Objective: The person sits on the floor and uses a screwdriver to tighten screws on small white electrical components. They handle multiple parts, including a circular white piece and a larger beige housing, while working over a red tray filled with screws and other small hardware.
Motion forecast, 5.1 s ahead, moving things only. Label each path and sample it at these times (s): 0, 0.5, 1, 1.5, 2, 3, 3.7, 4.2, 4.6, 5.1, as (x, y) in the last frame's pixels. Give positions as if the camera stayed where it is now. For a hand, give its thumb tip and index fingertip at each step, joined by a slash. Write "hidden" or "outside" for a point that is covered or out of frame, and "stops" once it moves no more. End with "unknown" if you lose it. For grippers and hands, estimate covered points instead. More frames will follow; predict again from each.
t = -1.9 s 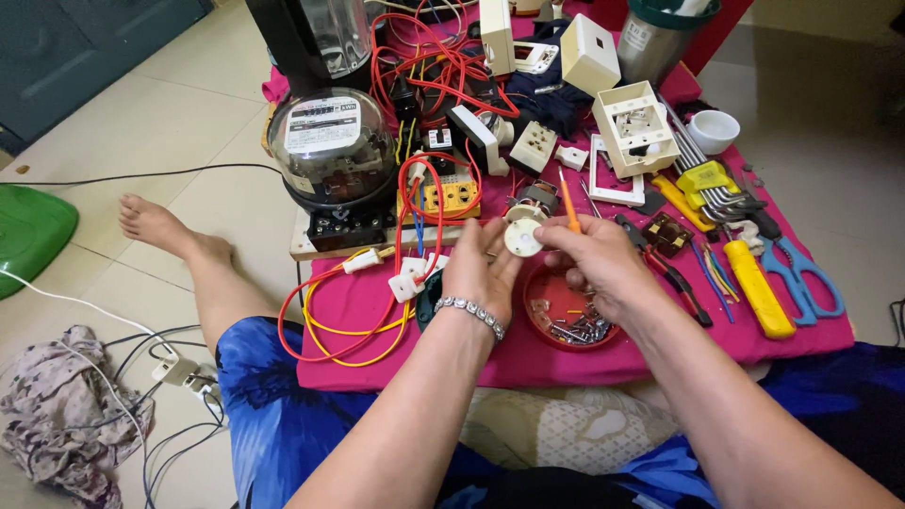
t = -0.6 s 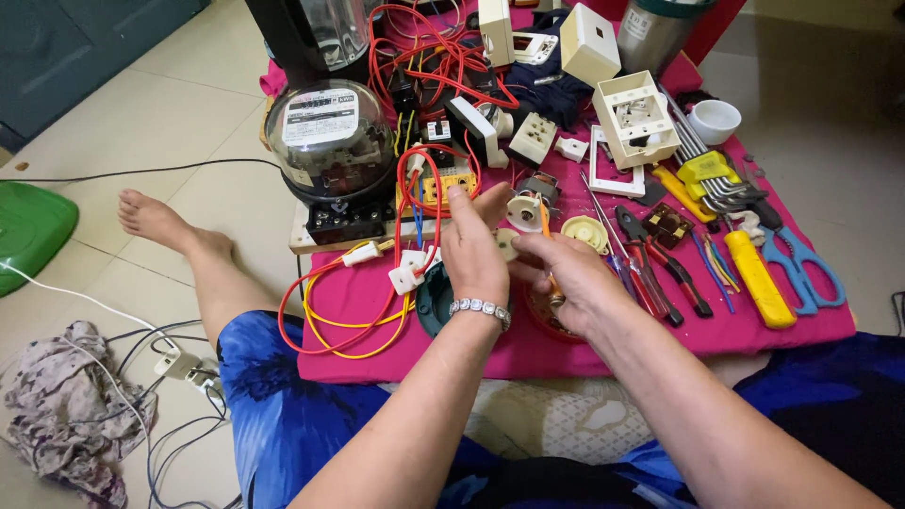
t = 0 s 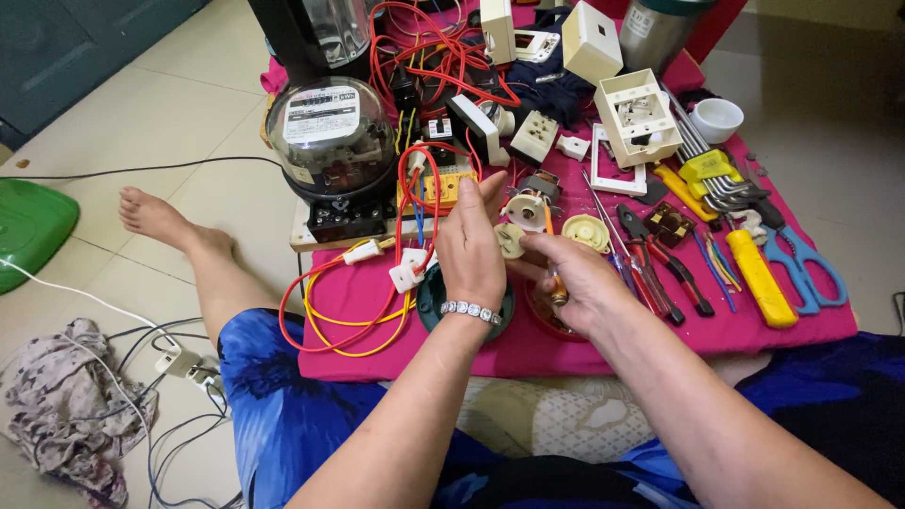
small orange tester screwdriver: (550, 238) (557, 230) (557, 221) (588, 221) (620, 228) (695, 249) (774, 244) (691, 234) (697, 237) (750, 242)
small round white disc: (511, 240) (515, 239) (494, 232) (493, 237) (499, 238) (579, 254) (597, 266) (621, 270) (640, 263) (695, 247)
left hand: (462, 179)/(504, 168) (527, 249)/(505, 211) (501, 245)/(494, 214) (492, 249)/(487, 220) (495, 252)/(493, 226) (582, 271)/(572, 227) (595, 285)/(595, 239) (617, 284)/(618, 226) (627, 300)/(630, 228) (572, 273)/(568, 229)
right hand: (522, 240)/(534, 240) (526, 238)/(534, 237) (533, 236)/(535, 233) (561, 233)/(564, 225) (592, 238)/(594, 233) (675, 269)/(689, 266) (745, 275)/(776, 249) (667, 253)/(662, 269) (673, 259)/(669, 268) (717, 254)/(721, 254)

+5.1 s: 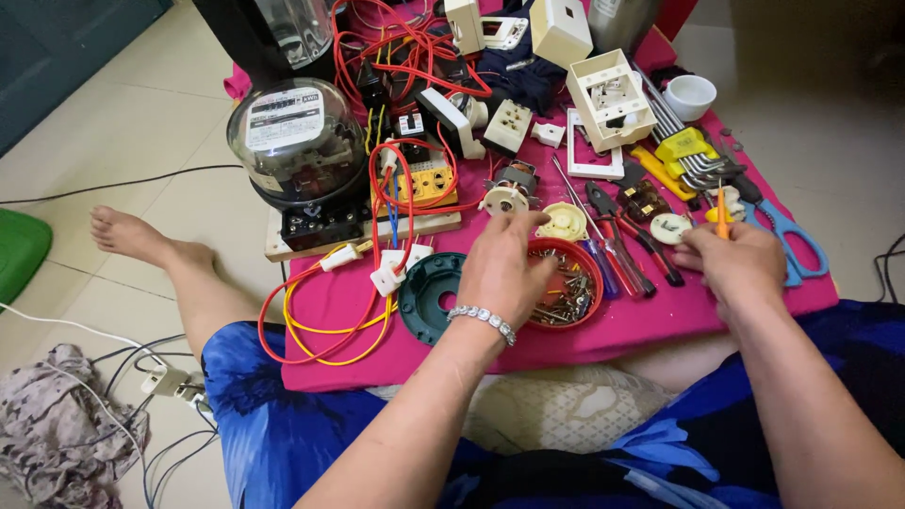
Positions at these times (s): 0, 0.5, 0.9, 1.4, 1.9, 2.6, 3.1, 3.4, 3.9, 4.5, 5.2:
small orange tester screwdriver: (723, 219) (727, 215) (610, 200) (584, 202) (663, 171) (754, 244) (744, 253) (745, 252) (727, 253) (733, 257) (762, 239)
cream round plastic cap: (561, 222) (561, 222) (561, 222) (551, 224) (619, 199) (712, 266) (703, 270) (706, 271) (707, 268) (703, 264) (711, 262)
left hand: (547, 263)/(541, 219) (514, 258)/(506, 217) (502, 253)/(498, 227) (496, 255)/(491, 229) (502, 250)/(499, 223) (669, 276)/(663, 255) (685, 285)/(664, 253) (686, 275)/(662, 254) (697, 281)/(689, 255) (683, 277)/(676, 261) (689, 270)/(680, 251)
right hand: (691, 233)/(696, 233) (710, 229)/(724, 227) (604, 219)/(603, 213) (578, 220)/(586, 217) (652, 198)/(667, 197) (739, 264)/(766, 256) (726, 267)/(749, 267) (730, 267)/(754, 269) (725, 272)/(736, 274) (730, 276)/(742, 269) (752, 255)/(763, 247)

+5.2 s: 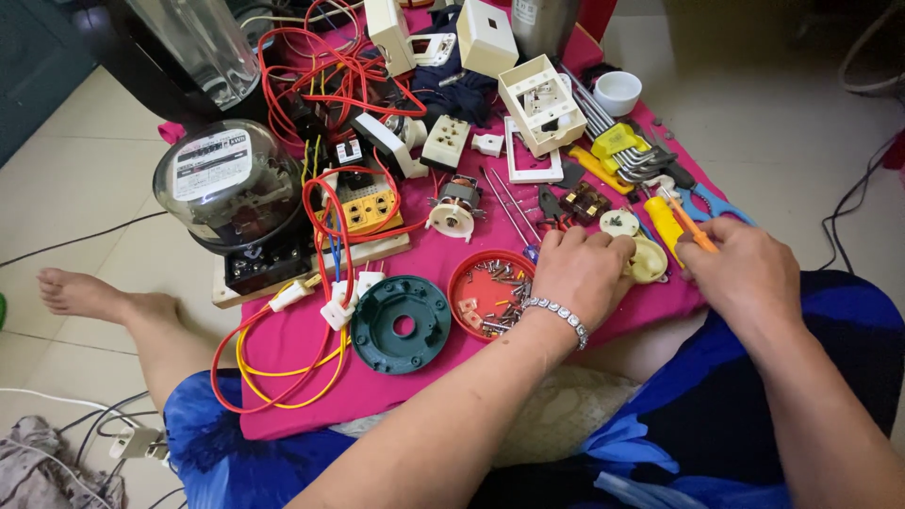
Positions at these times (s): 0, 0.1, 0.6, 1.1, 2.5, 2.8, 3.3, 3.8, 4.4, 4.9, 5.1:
small orange tester screwdriver: (694, 230) (696, 228) (625, 233) (469, 214) (701, 189) (683, 211) (645, 218) (639, 239) stops
cream round plastic cap: (646, 260) (646, 262) (629, 272) stops
small motor with beige housing: (454, 209) (454, 209) (454, 209) (454, 209) (437, 249) (439, 247) (451, 247) (453, 246) (444, 240) (454, 230) (454, 233)
long red-handled screwdriver: (522, 213) (522, 213) (522, 213) (522, 213) (522, 213) (522, 213) (522, 213) (508, 268) (531, 285) (501, 340) (519, 356)
left hand: (629, 269)/(619, 251) (625, 273)/(622, 247) (548, 281)/(547, 245) (450, 279)/(443, 250) (397, 225)/(426, 234) (404, 223)/(427, 231) (418, 219)/(439, 229) (413, 219)/(436, 230) (403, 218)/(404, 217) (421, 202)/(439, 210) (427, 206)/(439, 212)
right hand: (688, 247)/(700, 237) (690, 246)/(701, 238) (619, 243)/(628, 236) (471, 233)/(486, 219) (721, 214)/(733, 199) (700, 227)/(712, 221) (652, 235)/(671, 220) (543, 245)/(563, 245) (588, 273)/(563, 254) (552, 323)/(536, 291) (563, 339)/(547, 310)

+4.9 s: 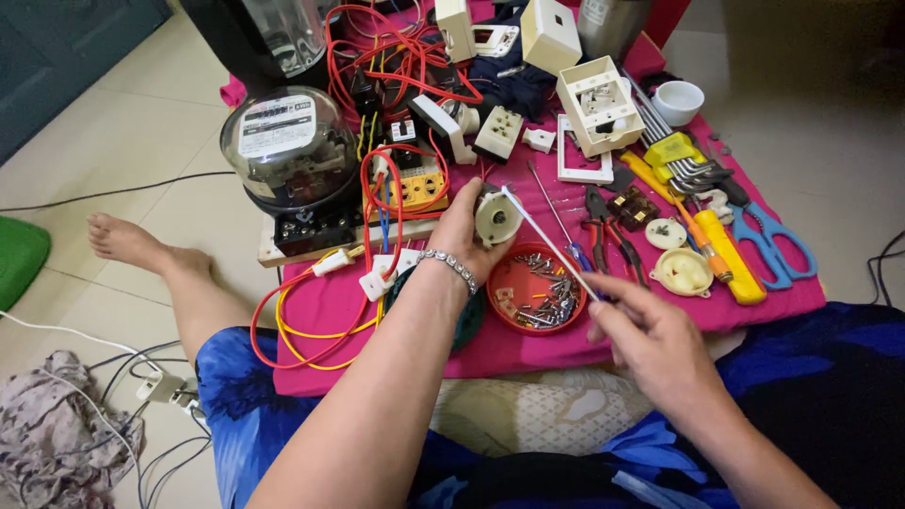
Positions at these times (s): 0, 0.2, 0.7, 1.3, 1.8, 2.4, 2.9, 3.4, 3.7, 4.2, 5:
long red-handled screwdriver: (594, 297) (604, 315) (599, 315) (597, 317) (608, 322) (581, 308) (585, 271) (599, 285) (586, 309) (590, 306) (596, 307)
round red tray of screws: (536, 288) (536, 288) (536, 288) (536, 288) (536, 288) (527, 254) (538, 269) stops
left hand: (474, 180)/(488, 191) (481, 185)/(490, 193) (491, 187)/(470, 204) (492, 192)/(464, 201) (480, 191)/(453, 197) (472, 189)/(446, 203) (481, 187)/(436, 211) (486, 194)/(448, 213) (470, 178)/(451, 202) (479, 183)/(459, 206) (486, 189)/(459, 201)
right hand: (599, 312)/(583, 280) (608, 328)/(592, 300) (609, 321)/(587, 299) (605, 321)/(580, 298) (594, 327)/(576, 329) (565, 315)/(559, 323) (569, 280)/(562, 273) (585, 295)/(576, 283) (587, 327)/(574, 289) (592, 317)/(577, 287) (601, 312)/(578, 288)

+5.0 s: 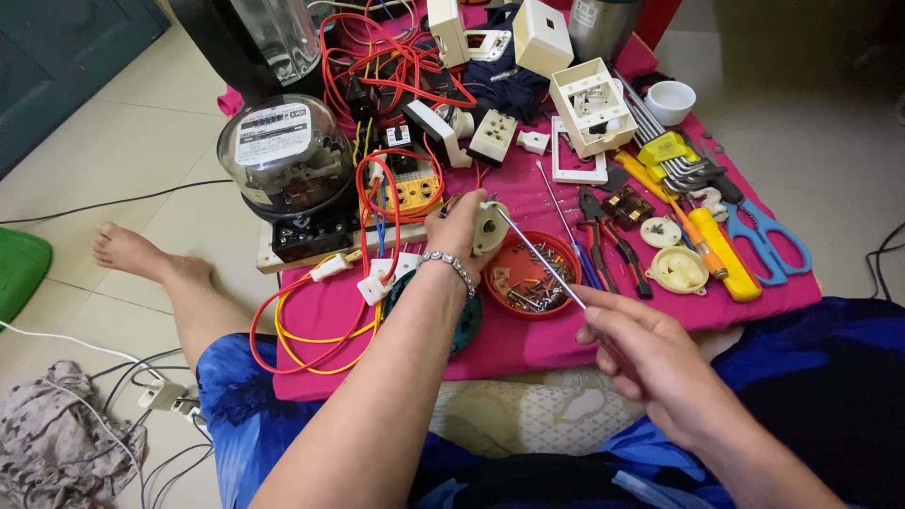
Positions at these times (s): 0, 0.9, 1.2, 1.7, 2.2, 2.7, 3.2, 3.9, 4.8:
small motor with beige housing: (486, 225) (483, 223) (480, 224) (478, 220) (475, 218) (482, 213) (477, 210) stops
long red-handled screwdriver: (588, 311) (589, 313) (591, 312) (588, 321) (595, 322) (606, 327) (609, 332) (607, 329) (601, 345)
left hand: (480, 193)/(454, 206) (491, 200)/(461, 198) (493, 203)/(459, 201) (492, 198)/(457, 195) (489, 196)/(446, 196) (500, 189)/(463, 188) (507, 207)/(456, 193) (508, 210)/(462, 184) (517, 217)/(464, 180)
right hand: (596, 315)/(572, 291) (592, 319)/(575, 291) (594, 333)/(583, 294) (603, 333)/(569, 302) (594, 342)/(582, 302) (604, 344)/(592, 313) (628, 338)/(597, 322) (620, 331)/(593, 315) (586, 311)/(572, 328)

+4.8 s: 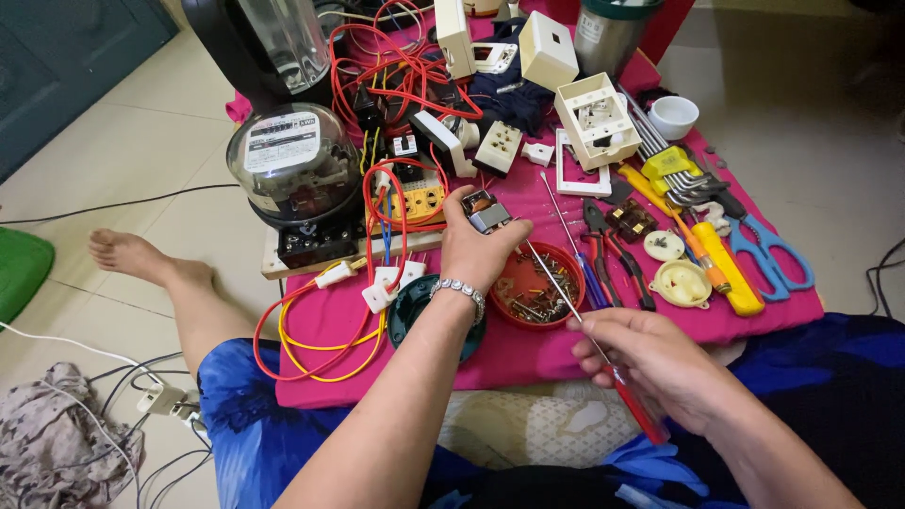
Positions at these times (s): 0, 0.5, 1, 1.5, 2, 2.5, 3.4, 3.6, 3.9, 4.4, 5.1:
left hand: (523, 227)/(470, 190) (523, 227)/(471, 187) (533, 228)/(475, 189) (516, 217)/(476, 190) (515, 219)/(476, 189) (516, 216)/(474, 184) (489, 189)/(457, 201) (481, 186)/(462, 206) (471, 174)/(488, 209) (472, 183)/(484, 208) (482, 190)/(488, 198)
right hand: (591, 322)/(576, 338) (586, 313)/(559, 326) (580, 311)/(569, 307) (573, 311)/(566, 302) (568, 313)/(568, 296) (569, 316)/(571, 298) (576, 313)/(574, 301) (580, 313)/(574, 302) (585, 312)/(575, 304) (589, 322)/(585, 298) (582, 325)/(558, 305)

